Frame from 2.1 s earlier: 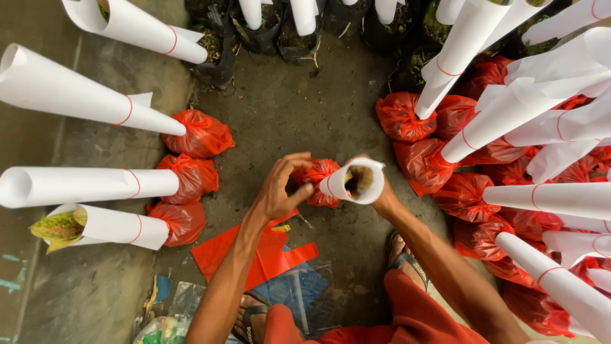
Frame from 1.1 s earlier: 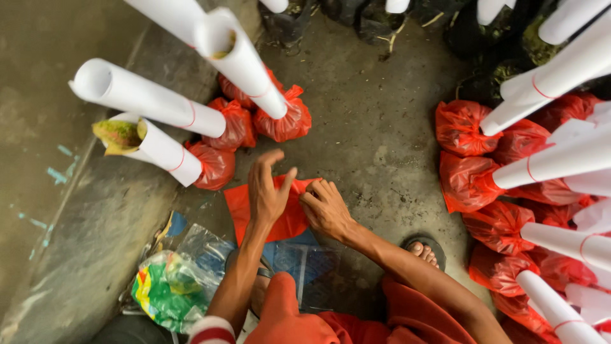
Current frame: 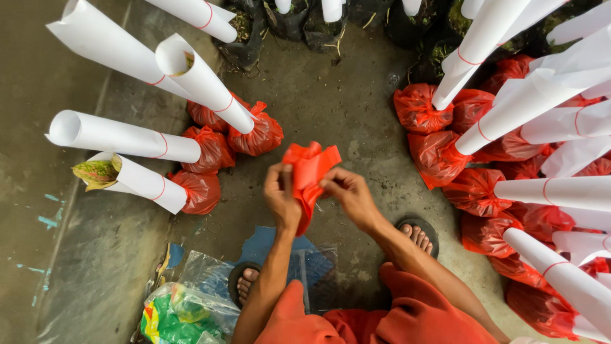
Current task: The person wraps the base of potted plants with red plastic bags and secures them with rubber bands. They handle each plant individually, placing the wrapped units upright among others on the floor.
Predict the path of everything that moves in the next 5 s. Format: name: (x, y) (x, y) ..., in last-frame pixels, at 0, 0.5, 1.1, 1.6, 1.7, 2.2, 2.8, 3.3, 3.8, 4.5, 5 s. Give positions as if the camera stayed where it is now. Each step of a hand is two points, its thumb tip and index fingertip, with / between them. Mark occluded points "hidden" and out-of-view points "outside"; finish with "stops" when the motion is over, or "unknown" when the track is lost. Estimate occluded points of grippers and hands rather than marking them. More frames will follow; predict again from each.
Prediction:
paper-sleeved plant in black polybag: (330, 13) (330, 13) (330, 13) (330, 13) (330, 13) (330, 13) (330, 13) (330, 13) (330, 13) outside (344, 88)
red plastic bag: (308, 178) (392, 153) (364, 178) (382, 165) (370, 179) (379, 165) (366, 143) (366, 151) (346, 160) (329, 130) (307, 144)
flat red plastic bags: (305, 199) (234, 245) stops
left hand: (284, 170)/(290, 169) (279, 198)/(268, 169) (363, 173)/(369, 160) (385, 175)/(388, 166) (388, 166)/(393, 158) (400, 120)/(392, 113) (330, 124)/(328, 124) (333, 151)/(320, 127) (319, 150)/(316, 139) (314, 154)/(300, 119) (324, 165)/(290, 123)
right hand: (324, 181)/(321, 182) (397, 160)/(393, 149) (446, 158)/(407, 158) (404, 185)/(403, 166) (400, 190)/(389, 171) (400, 151)/(399, 157) (414, 160)/(431, 146) (414, 141)/(417, 137) (385, 157)/(390, 146) (372, 49)/(374, 58) (358, 135)/(352, 139)

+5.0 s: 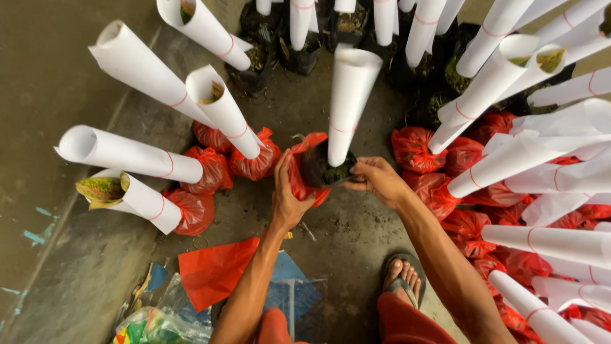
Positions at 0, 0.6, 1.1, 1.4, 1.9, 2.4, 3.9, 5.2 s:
paper-sleeved plant in black polybag: (344, 122) (316, 129) (302, 140) (330, 141) (334, 160) (320, 131) (332, 231) (319, 178)
red plastic bag: (304, 170) (298, 170) (307, 182) (309, 174) (304, 177) (311, 172) (313, 193) (312, 201)
left hand: (319, 192)/(291, 149) (318, 197)/(300, 155) (307, 186)/(279, 183) (286, 173)/(271, 161) (275, 161)/(289, 152) (301, 153)/(282, 131) (321, 202)/(326, 195) (290, 184)/(294, 189)
right hand: (352, 166)/(347, 170) (335, 173)/(328, 174) (329, 163)/(343, 147) (355, 151)/(359, 151) (362, 149)/(356, 146) (330, 147)/(330, 136) (328, 196)/(321, 199) (329, 195)/(332, 189)

